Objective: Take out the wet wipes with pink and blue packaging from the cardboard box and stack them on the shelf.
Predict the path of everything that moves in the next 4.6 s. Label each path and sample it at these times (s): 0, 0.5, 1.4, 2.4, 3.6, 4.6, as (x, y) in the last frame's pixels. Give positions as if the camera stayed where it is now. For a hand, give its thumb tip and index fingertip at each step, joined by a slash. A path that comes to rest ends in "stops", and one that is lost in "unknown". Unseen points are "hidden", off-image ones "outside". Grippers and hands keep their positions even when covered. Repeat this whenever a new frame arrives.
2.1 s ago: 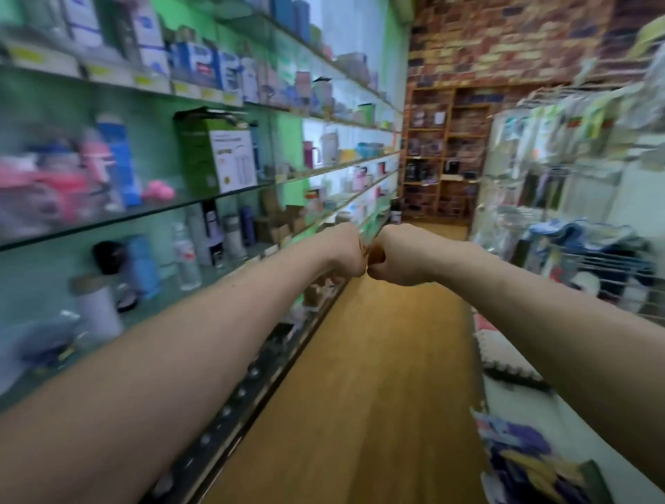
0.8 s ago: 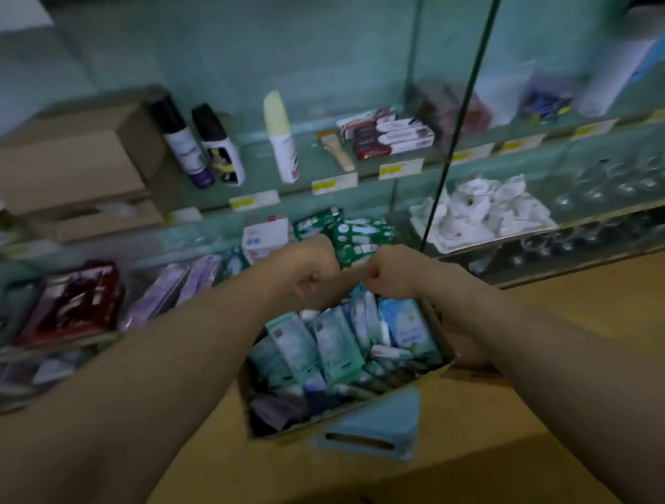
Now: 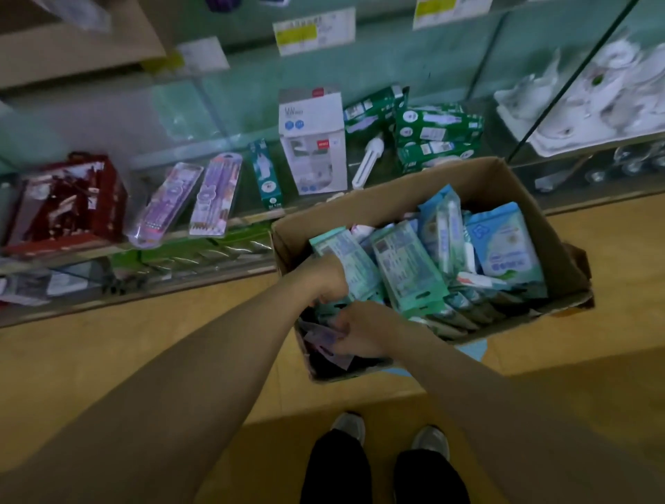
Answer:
pink and blue wet wipes pack: (327, 344) (320, 337) (374, 304) outside hidden hidden
pink and blue wet wipes pack: hidden hidden (344, 270) outside hidden hidden
left hand: (336, 292)/(335, 293) (339, 293)/(333, 300) (366, 288)/(358, 265) outside unknown
right hand: (339, 342)/(355, 342) (337, 347)/(334, 331) (351, 262)/(356, 274) outside unknown

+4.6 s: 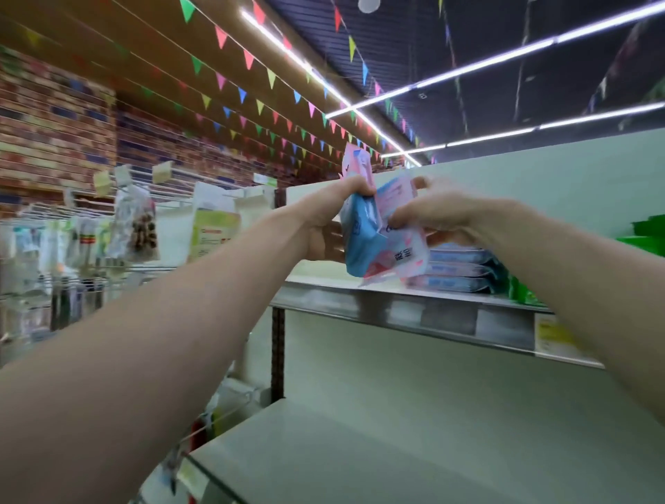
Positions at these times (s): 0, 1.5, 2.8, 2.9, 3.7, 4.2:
pink and blue wet wipes pack: (398, 233) (441, 195) (433, 201) stops
pink and blue wet wipes pack: (359, 213) (405, 181) (442, 189) (445, 187) (452, 161) (445, 166)
left hand: (377, 199)/(372, 220) (427, 168)/(414, 184) (432, 192)/(436, 182) (427, 197)/(433, 183) (438, 170)/(423, 143) (434, 180)/(430, 175)
right hand: (388, 225)/(395, 204) (477, 194)/(479, 191) (482, 178)/(481, 177) (485, 179)/(484, 176) (492, 155)/(478, 148) (452, 170)/(456, 144)

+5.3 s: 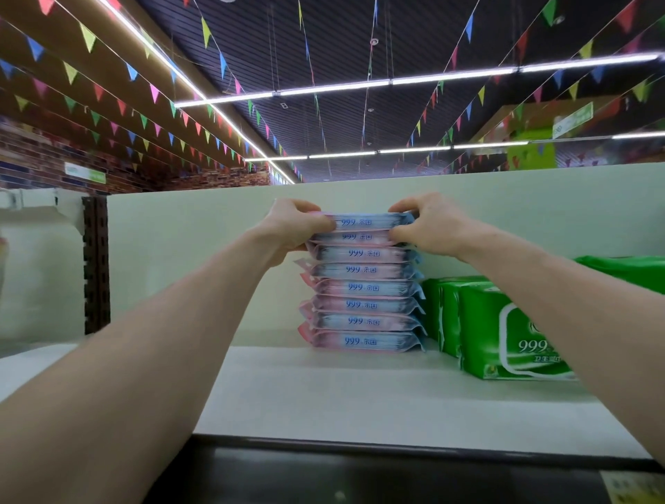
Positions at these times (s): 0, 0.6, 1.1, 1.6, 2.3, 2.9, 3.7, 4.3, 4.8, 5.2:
pink and blue wet wipes pack: (361, 221) (361, 224) (354, 224) (359, 224) (365, 224) (364, 227) (360, 232) (356, 236) hidden hidden
left hand: (336, 223)/(322, 215) (341, 229)/(317, 213) (315, 248)/(311, 214) (328, 244)/(326, 208) (339, 215)/(335, 212) (359, 248)/(348, 213) (319, 255)/(321, 210) outside unknown
right hand: (389, 232)/(384, 209) (409, 259)/(388, 208) (400, 249)/(382, 206) (395, 229)/(393, 210) (396, 218)/(393, 213) (377, 268)/(374, 209) (326, 258)/(323, 221) outside unknown

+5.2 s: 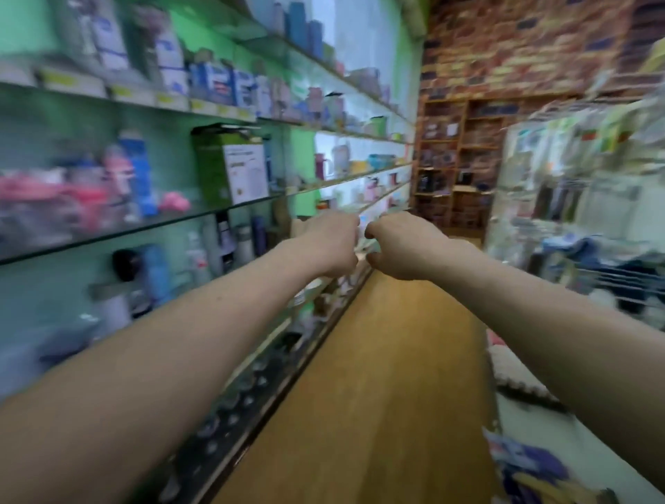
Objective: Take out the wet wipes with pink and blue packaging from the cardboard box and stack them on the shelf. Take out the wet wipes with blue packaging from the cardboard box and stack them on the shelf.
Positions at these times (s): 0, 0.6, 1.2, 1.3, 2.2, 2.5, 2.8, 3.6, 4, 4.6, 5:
left hand: (353, 247)/(359, 224) outside outside outside outside outside outside outside outside outside outside
right hand: (367, 249)/(368, 235) outside outside outside outside outside outside outside outside outside outside

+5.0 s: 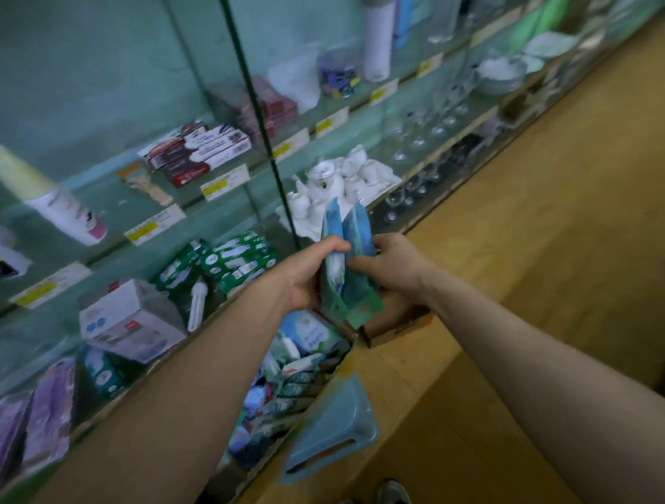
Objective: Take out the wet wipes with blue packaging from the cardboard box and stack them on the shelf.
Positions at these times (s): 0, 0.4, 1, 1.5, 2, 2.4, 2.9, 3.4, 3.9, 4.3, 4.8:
blue and green wet wipes pack: (334, 262) (553, 269) hidden hidden hidden hidden hidden hidden hidden hidden hidden
blue and green wet wipes pack: (361, 262) (585, 280) hidden hidden hidden hidden hidden hidden hidden hidden hidden
left hand: (349, 250)/(364, 262) (586, 252)/(583, 274) unknown
right hand: (346, 260)/(352, 262) (579, 266)/(573, 267) unknown

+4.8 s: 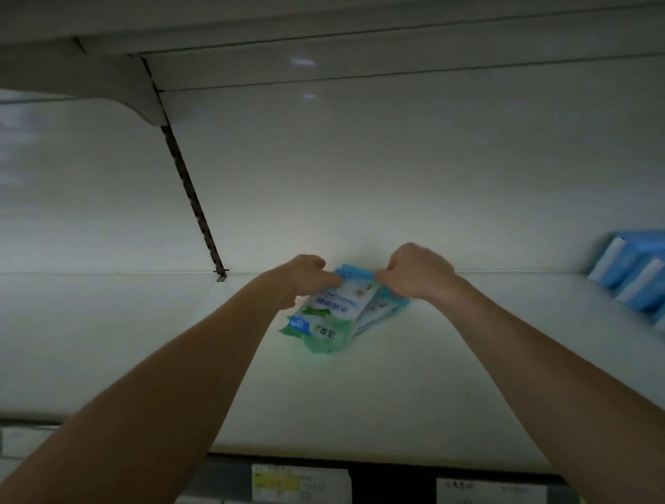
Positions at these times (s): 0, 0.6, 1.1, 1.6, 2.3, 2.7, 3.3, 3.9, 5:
blue and green wet wipes pack: (335, 307) (348, 298) (364, 306) (366, 296) (376, 273) (373, 273) (376, 284) hidden hidden
blue and green wet wipes pack: (369, 316) (372, 325) (360, 328) (365, 325) (375, 298) (373, 298) (382, 309) hidden hidden
left hand: (340, 281)/(324, 271) (328, 300)/(306, 313) (341, 285)/(328, 273) (352, 301)/(324, 282) (343, 293)/(347, 263) (343, 279)/(355, 257) (249, 308)/(252, 275) outside unknown
right hand: (373, 276)/(391, 282) (371, 296)/(397, 298) (398, 316)/(406, 321) (409, 289)/(422, 293) (401, 282)/(398, 263) (397, 278)/(386, 270) (280, 301)/(271, 291) outside unknown

